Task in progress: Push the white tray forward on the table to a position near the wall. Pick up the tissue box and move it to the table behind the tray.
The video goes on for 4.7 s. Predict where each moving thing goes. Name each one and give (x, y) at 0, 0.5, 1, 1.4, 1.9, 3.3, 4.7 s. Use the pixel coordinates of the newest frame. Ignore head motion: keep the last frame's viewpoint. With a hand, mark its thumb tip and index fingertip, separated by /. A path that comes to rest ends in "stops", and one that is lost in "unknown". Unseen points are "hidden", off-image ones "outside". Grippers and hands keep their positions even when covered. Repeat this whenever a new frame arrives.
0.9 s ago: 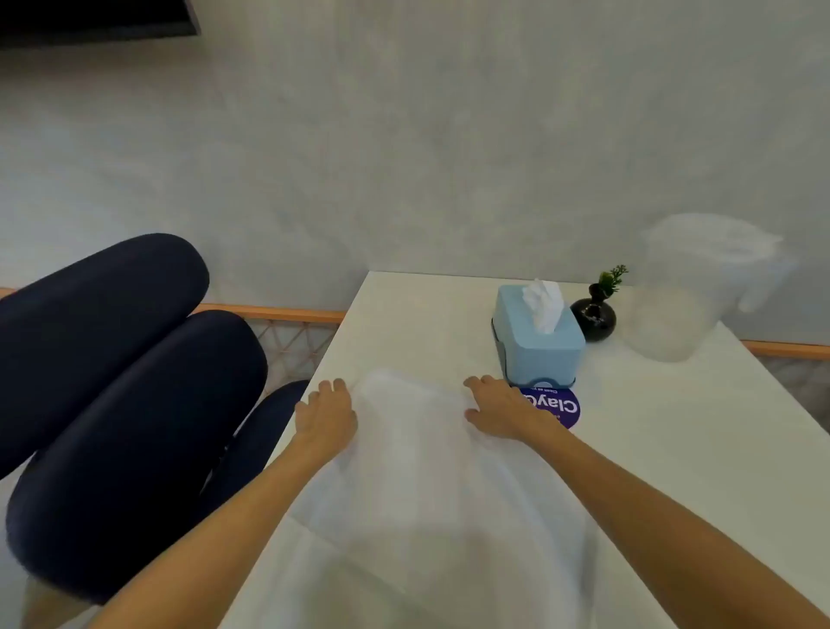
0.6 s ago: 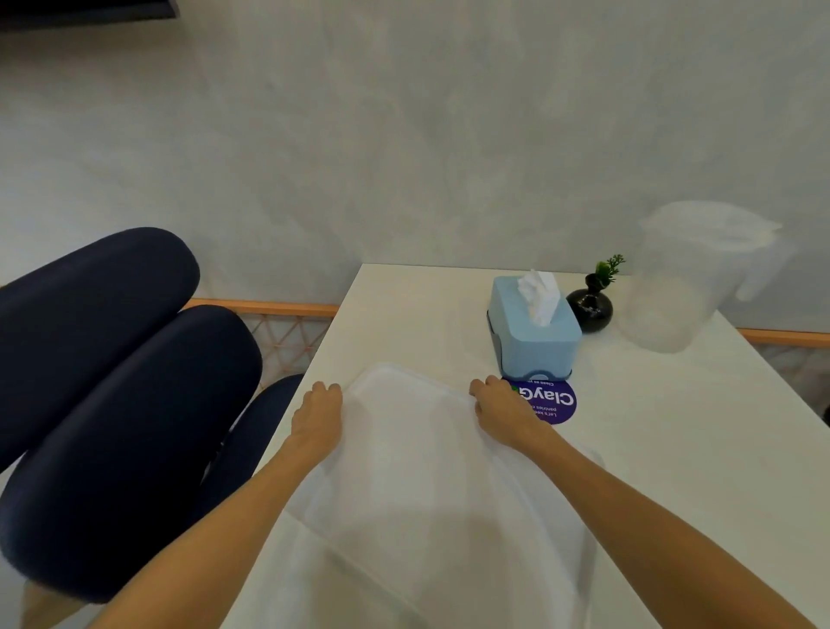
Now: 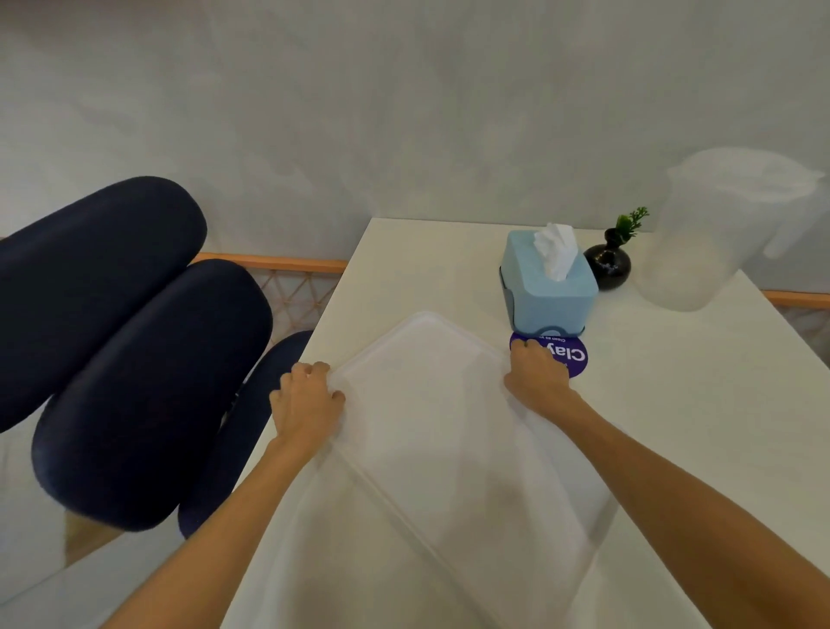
white plastic tray: (464, 451) (464, 457) (417, 424) (409, 392) (408, 386) (397, 382) (397, 382)
light blue tissue box: (547, 284) (547, 284) (547, 284) (547, 284) (547, 284) (529, 269) (409, 221)
left hand: (336, 390)/(323, 366) (350, 444)/(328, 432) (312, 376)/(314, 371) (326, 331)/(324, 323) (328, 320)/(330, 314) (501, 232)/(490, 231) (379, 202)/(379, 220)
right hand: (518, 375)/(520, 352) (528, 392)/(534, 367) (496, 388)/(502, 371) (478, 375)/(494, 352) (475, 363)/(489, 349) (565, 270)/(571, 285) (449, 211)/(451, 219)

